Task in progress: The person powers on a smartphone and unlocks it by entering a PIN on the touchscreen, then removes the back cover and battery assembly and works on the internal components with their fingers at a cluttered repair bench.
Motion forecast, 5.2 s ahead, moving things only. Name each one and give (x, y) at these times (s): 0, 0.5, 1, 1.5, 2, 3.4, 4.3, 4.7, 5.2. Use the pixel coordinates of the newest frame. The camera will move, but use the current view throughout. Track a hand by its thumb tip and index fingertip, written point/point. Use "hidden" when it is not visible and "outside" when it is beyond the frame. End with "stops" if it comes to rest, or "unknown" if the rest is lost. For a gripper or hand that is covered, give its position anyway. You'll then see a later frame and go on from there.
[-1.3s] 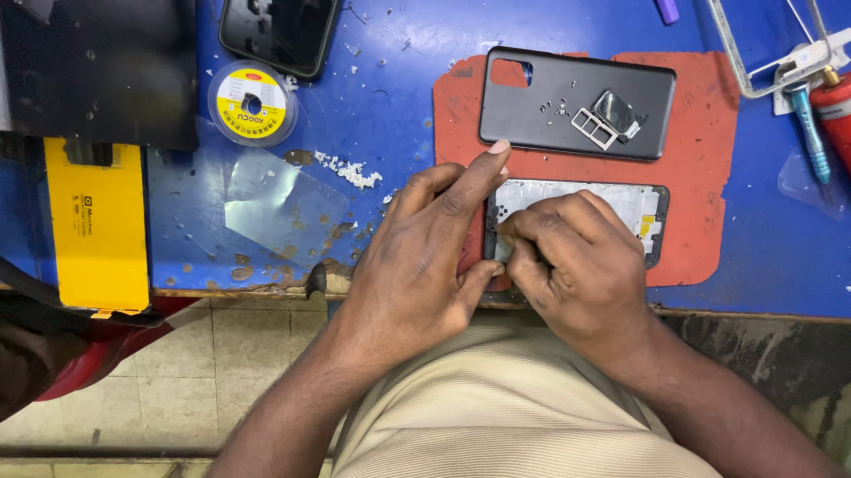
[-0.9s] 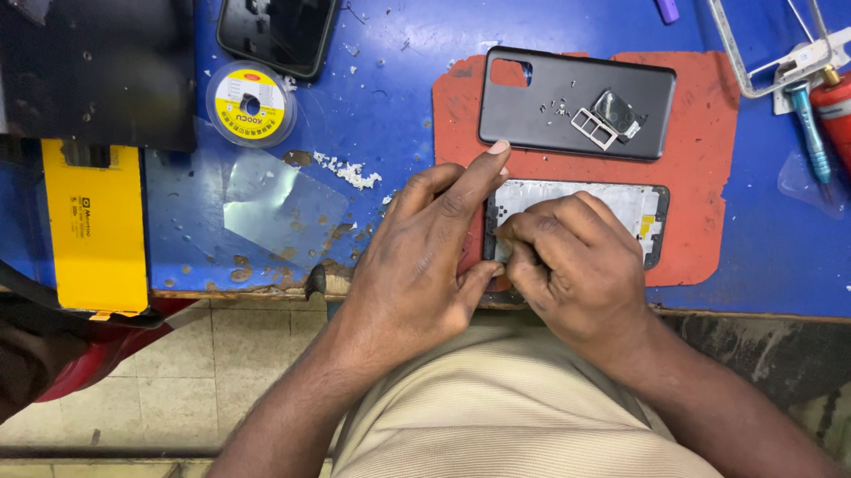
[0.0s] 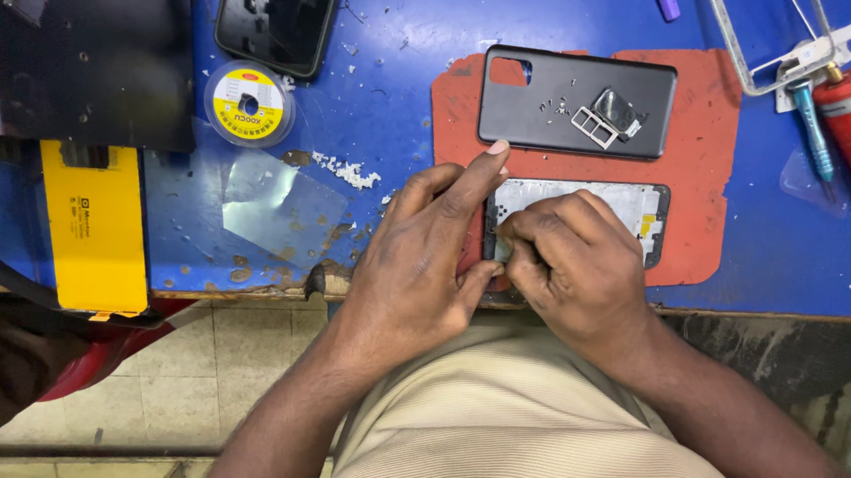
left hand: (490, 274)/(497, 145) (490, 274)/(498, 143) (489, 275)/(499, 145) (483, 273)/(502, 152) (471, 270)/(500, 147) (484, 267)/(502, 137) (503, 274)/(519, 143) stops
right hand: (514, 243)/(513, 232) (515, 244)/(515, 234) (513, 248)/(512, 233) (518, 249)/(513, 234) (517, 264)/(505, 248) (579, 273)/(529, 254) (604, 273)/(551, 261) (635, 274)/(587, 260) (684, 286)/(634, 271)

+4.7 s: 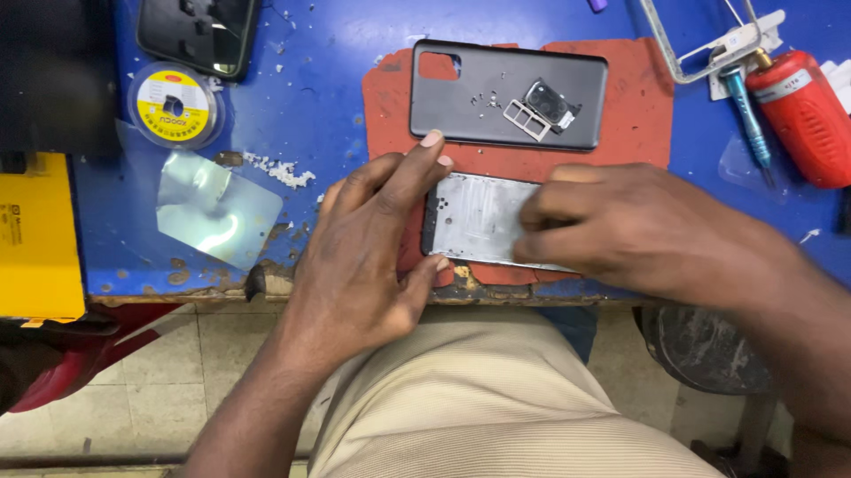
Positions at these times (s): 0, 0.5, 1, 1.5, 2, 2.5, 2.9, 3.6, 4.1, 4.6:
phone chassis with silver metal plate: (513, 222) (516, 223) (517, 224) (515, 228) (496, 214) (478, 203) (476, 200) (480, 194) stops
small metal scraper blade: hidden hidden hidden (613, 210) (566, 191) (476, 135) (462, 123) (448, 199) (440, 233) (435, 268)
left hand: (440, 267)/(427, 133) (439, 266)/(425, 133) (437, 265)/(424, 135) (440, 277)/(425, 156) (472, 317)/(442, 234) (460, 302)/(446, 229) (458, 301)/(443, 229) (453, 300)/(441, 230) (457, 300)/(414, 208) (449, 297)/(413, 200)
right hand: (568, 264)/(521, 250) (618, 274)/(571, 260) (650, 279)/(601, 263) (627, 220)/(635, 204) (581, 199)/(583, 186) (489, 137)/(487, 122) (481, 126)/(465, 113) (470, 197)/(457, 181) (468, 232)/(452, 212) (460, 272)/(442, 249)

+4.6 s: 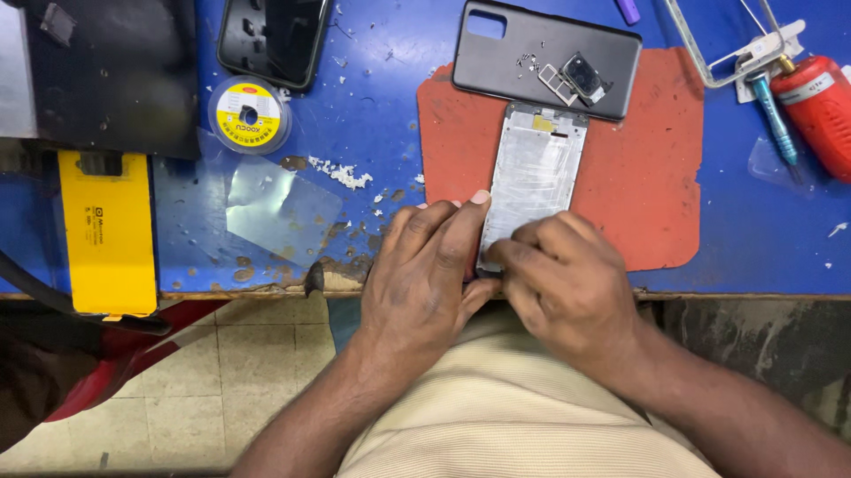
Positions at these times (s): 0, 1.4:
right hand: (512, 265)/(497, 243) (511, 284)/(496, 259)

